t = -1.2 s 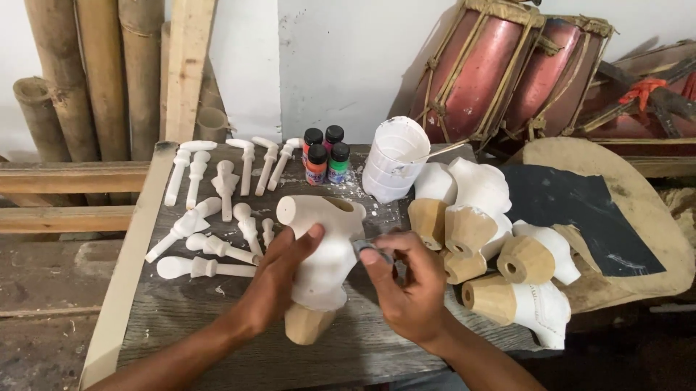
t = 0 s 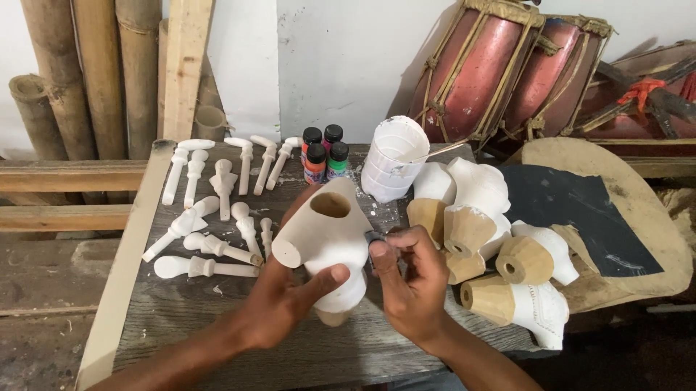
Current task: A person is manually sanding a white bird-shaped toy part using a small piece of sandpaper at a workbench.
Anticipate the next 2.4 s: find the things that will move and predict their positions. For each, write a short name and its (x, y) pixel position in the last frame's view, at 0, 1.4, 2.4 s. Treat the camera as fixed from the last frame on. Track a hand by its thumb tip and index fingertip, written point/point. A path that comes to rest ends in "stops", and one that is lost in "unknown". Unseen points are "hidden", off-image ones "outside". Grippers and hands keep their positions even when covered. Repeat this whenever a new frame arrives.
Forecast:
white-painted wooden toy body: (327, 247) (339, 252) (340, 258)
left hand: (346, 267)/(325, 190) (360, 288)/(340, 202) (360, 295)/(345, 208)
right hand: (377, 250)/(385, 254) (387, 242)/(390, 241) (384, 248)/(385, 253)

